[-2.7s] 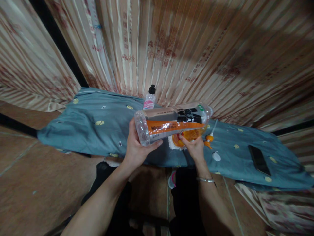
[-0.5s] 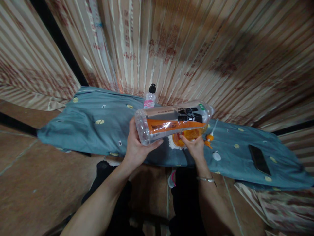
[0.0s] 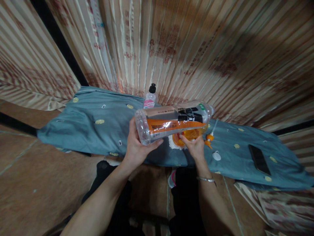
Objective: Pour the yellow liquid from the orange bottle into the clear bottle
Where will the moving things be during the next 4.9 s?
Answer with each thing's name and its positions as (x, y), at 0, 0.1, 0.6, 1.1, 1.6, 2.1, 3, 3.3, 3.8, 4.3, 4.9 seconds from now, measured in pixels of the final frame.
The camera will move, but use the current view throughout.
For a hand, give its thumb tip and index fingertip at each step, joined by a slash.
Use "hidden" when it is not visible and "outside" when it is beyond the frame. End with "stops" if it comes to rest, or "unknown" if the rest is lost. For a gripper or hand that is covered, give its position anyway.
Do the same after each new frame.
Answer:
large clear bottle with orange and black label: (173, 121) (173, 121) (173, 122) (173, 122) (173, 122) (172, 122) (169, 122) (169, 122) (166, 125) (165, 126) (163, 127)
left hand: (164, 140)/(147, 120) (164, 140)/(146, 119) (164, 140)/(146, 118) (164, 140)/(146, 118) (164, 140)/(144, 119) (163, 142)/(143, 120) (160, 139)/(146, 122) (160, 139)/(146, 122) (154, 140)/(144, 127) (156, 142)/(144, 126) (155, 143)/(145, 130)

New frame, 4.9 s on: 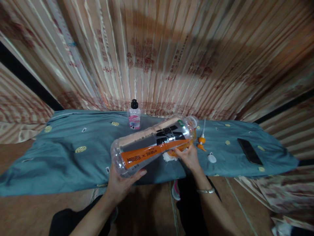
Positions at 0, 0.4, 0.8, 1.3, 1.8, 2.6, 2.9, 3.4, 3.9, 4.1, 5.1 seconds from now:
left hand: (145, 168)/(133, 152) (145, 167)/(132, 157) (145, 165)/(132, 149) (147, 165)/(130, 144) (146, 165)/(132, 152) (146, 163)/(132, 150) (147, 163)/(132, 149) (147, 163)/(133, 149) (147, 163)/(130, 141) (147, 163)/(130, 142) (147, 163)/(131, 145)

